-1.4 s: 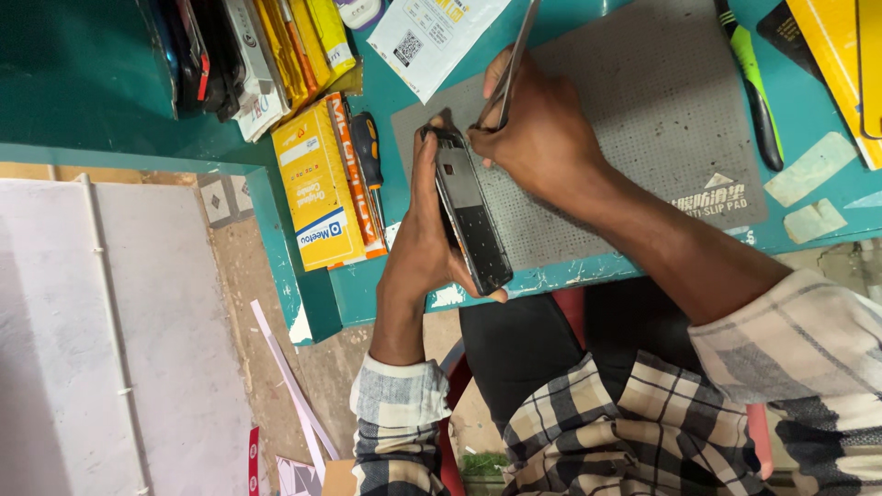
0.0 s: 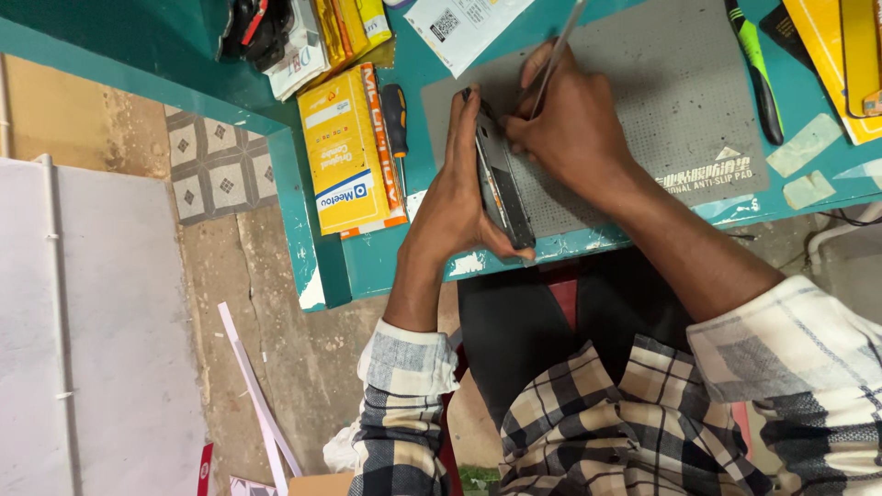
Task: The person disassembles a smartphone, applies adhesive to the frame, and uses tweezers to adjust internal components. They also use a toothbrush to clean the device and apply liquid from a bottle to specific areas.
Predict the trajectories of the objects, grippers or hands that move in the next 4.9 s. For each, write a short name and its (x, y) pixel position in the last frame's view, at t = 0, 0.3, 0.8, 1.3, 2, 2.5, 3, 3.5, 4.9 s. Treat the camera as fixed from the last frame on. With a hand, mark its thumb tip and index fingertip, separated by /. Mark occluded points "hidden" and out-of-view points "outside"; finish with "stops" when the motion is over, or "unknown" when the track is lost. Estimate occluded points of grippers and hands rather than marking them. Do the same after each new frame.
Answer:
smartphone frame without screen: (500, 176) (500, 176) (497, 176) (496, 171) (496, 170) (495, 170) (494, 166) (490, 156) (493, 154)
metal tweezers: (553, 61) (560, 65) (542, 71) (545, 90) (551, 129) (557, 158) (551, 155) (557, 148) (572, 137)
left hand: (530, 271)/(468, 95) (528, 268)/(467, 96) (524, 268)/(466, 97) (523, 265)/(463, 95) (522, 264)/(467, 94) (518, 262)/(465, 95) (523, 259)/(464, 92) (523, 248)/(457, 81) (526, 253)/(462, 87)
right hand: (512, 116)/(530, 85) (510, 117)/(534, 87) (505, 129)/(527, 91) (514, 150)/(529, 110) (526, 188)/(540, 148) (539, 212)/(550, 174) (539, 209)/(550, 169) (535, 203)/(549, 167) (540, 201)/(546, 175)

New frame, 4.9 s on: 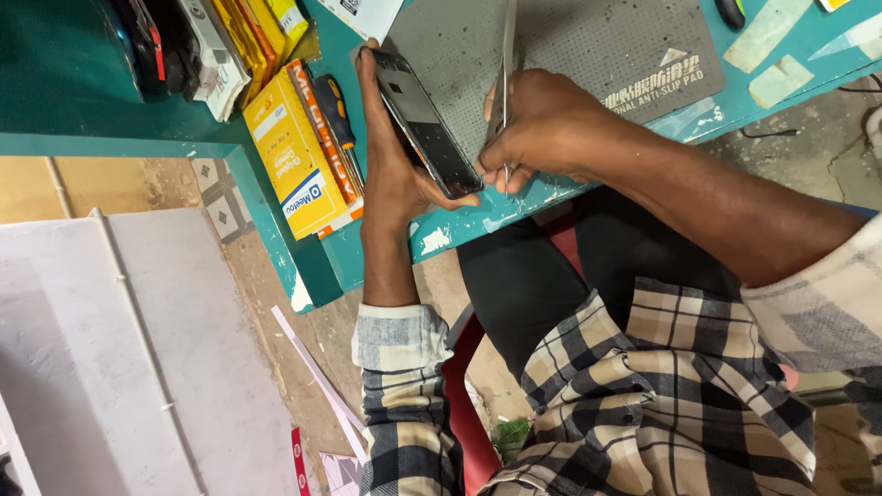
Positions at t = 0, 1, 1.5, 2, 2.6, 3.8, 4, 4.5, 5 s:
smartphone frame without screen: (422, 124) (373, 124) (372, 111) (382, 129) (394, 141) (384, 111) (386, 93) (389, 96) (370, 105)
metal tweezers: (504, 80) (558, 75) (548, 67) (554, 81) (538, 79) (510, 71) (510, 55) (507, 40) (491, 16)
left hand: (489, 219)/(365, 61) (470, 170)/(294, 106) (458, 151)/(297, 100) (357, 159)/(298, 121) (368, 206)/(320, 149) (440, 165)/(303, 96) (485, 171)/(319, 47) (487, 168)/(325, 42) (458, 171)/(290, 68)
right hand: (485, 161)/(491, 129) (492, 137)/(507, 113) (481, 115)/(500, 89) (490, 128)/(505, 96) (483, 132)/(501, 96) (471, 126)/(486, 87) (472, 121)/(483, 79) (466, 109)/(473, 64) (482, 75)/(492, 31)

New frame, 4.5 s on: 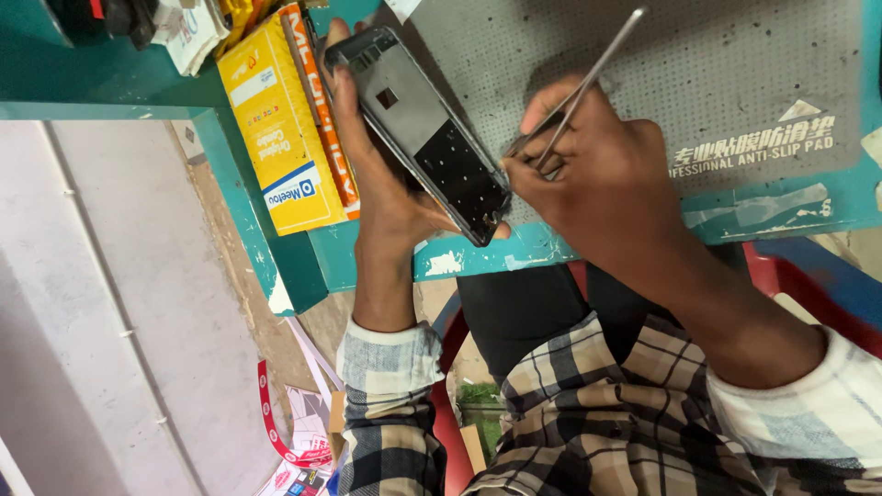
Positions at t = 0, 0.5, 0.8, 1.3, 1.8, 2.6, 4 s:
smartphone frame without screen: (419, 135) (396, 154) (379, 180) (378, 194) (369, 225) (309, 340) (244, 349)
metal tweezers: (579, 94) (568, 63) (485, 110) stops
left hand: (518, 227)/(346, 63) (489, 238)/(296, 99) (324, 183)/(276, 117) (260, 189)/(271, 111) (251, 251)/(246, 168) (158, 367)/(122, 287) (379, 350)/(78, 342)
right hand: (509, 162)/(532, 120) (539, 134)/(565, 81) (513, 190)/(531, 150) (486, 239)/(485, 215) (474, 241)/(475, 230) (468, 353)/(458, 327) (599, 363)/(571, 331)

